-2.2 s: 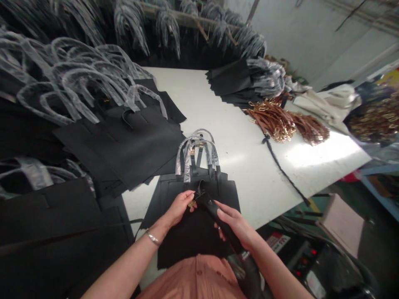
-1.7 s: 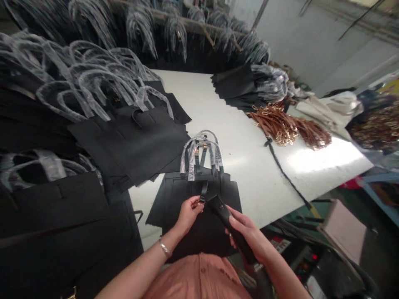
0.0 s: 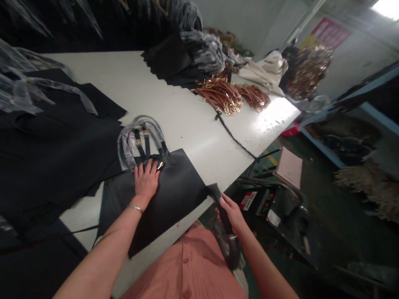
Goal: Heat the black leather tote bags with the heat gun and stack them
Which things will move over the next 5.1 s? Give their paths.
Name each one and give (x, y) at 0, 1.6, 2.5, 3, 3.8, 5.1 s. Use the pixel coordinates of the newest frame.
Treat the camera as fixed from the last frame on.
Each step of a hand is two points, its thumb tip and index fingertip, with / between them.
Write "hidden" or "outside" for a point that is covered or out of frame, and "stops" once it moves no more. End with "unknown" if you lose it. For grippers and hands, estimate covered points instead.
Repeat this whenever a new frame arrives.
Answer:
black heat gun with hose: (223, 213) (210, 176) (184, 177) (164, 178) (139, 195) (186, 177)
black leather tote bag: (159, 199) (171, 195) (172, 202) (172, 202) (172, 202) hidden
left hand: (159, 172)/(157, 162) (113, 184)/(111, 180) (165, 196)/(165, 187) (166, 201)/(170, 191) (173, 209)/(177, 204) unknown
right hand: (221, 198)/(220, 193) (205, 169)/(203, 165) (173, 169)/(175, 166) (152, 171)/(154, 167) (123, 196)/(126, 187) (177, 179)/(184, 165)

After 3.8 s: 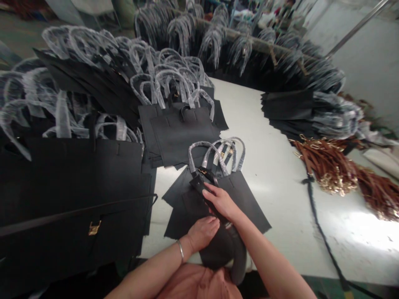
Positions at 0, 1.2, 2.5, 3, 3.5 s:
black heat gun with hose: (209, 199) (250, 218) (257, 221) (247, 225) (225, 212)
black leather tote bag: (209, 221) hidden (179, 155) stops
right hand: (203, 191)/(202, 184) (244, 215)/(250, 203) (251, 210)/(249, 201) (239, 213)/(234, 204) (218, 205)/(214, 195)

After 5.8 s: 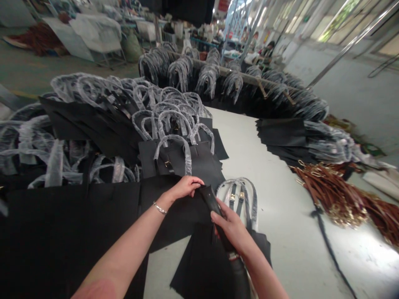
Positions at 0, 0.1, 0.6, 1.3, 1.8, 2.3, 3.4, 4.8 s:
black heat gun with hose: (218, 218) (217, 216) (216, 214) (263, 245) (267, 281) (279, 291) (287, 296) (260, 290)
black leather tote bag: (175, 212) (174, 211) (173, 210) (184, 186) (184, 193) stops
black leather tote bag: (221, 264) (221, 264) (221, 264) (221, 264) (221, 264) (221, 264) (234, 289) (230, 292)
left hand: (202, 185)/(205, 186) (201, 184)/(204, 186) (201, 188)/(204, 191) (188, 161)/(187, 151) (231, 207)/(239, 208) (236, 216)/(235, 216) (246, 264)/(241, 256) (211, 239)/(209, 231)
right hand: (211, 211)/(213, 196) (211, 209)/(213, 195) (211, 205)/(215, 193) (258, 234)/(257, 222) (266, 275)/(261, 257) (277, 287)/(270, 263) (285, 290)/(269, 261) (259, 292)/(249, 261)

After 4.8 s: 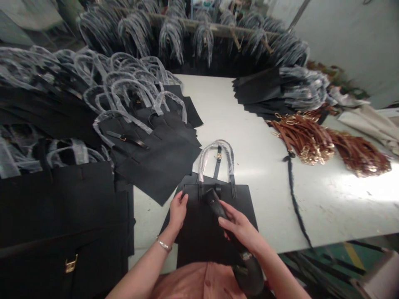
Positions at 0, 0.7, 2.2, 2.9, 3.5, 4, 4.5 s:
black heat gun with hose: (223, 218) (216, 201) (248, 236) (231, 231) (223, 233) (198, 213) hidden
black leather tote bag: (209, 228) (205, 229) (206, 234) (206, 234) (206, 234) (206, 234) (200, 228)
left hand: (188, 194)/(187, 190) (198, 196)/(200, 189) (216, 224)/(221, 215) (210, 231)/(216, 223) (210, 236)/(216, 234) (209, 239)/(211, 239) (196, 178)/(197, 176)
right hand: (219, 218)/(218, 202) (212, 199)/(213, 185) (243, 228)/(238, 215) (223, 219)/(219, 209) (219, 223)/(216, 213) (187, 210)/(189, 197) unknown

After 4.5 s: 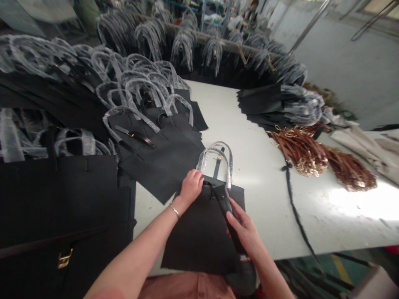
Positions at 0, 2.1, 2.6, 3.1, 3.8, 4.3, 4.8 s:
black heat gun with hose: hidden hidden hidden (226, 217) (246, 214) (255, 238) (279, 261)
black leather tote bag: (203, 228) hidden hidden (212, 217) (211, 232) (208, 231) (201, 227)

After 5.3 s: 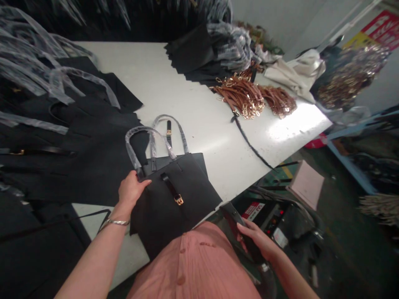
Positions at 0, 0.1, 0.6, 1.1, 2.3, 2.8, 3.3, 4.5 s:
black heat gun with hose: (242, 230) (238, 227) (242, 209) (226, 200) (202, 184) (195, 180) (183, 182) (196, 183)
black leather tote bag: (175, 203) (174, 203) (169, 202) (66, 166) (62, 171) stops
black leather tote bag: (196, 161) (196, 161) (196, 161) (196, 161) (196, 161) (196, 161) (196, 161) (158, 206)
left hand: (149, 180)/(140, 178) (149, 180)/(141, 178) (142, 175)/(133, 170) (125, 158)/(124, 150) (186, 197)/(187, 187) (186, 198)/(186, 188) (187, 198)/(186, 191) (165, 175)/(163, 171)
right hand: (237, 223)/(234, 224) (233, 220)/(230, 222) (237, 200)/(235, 201) (220, 196)/(221, 189) (190, 177)/(190, 178) (181, 173)/(181, 174) (165, 179)/(168, 181) (184, 175)/(186, 171)

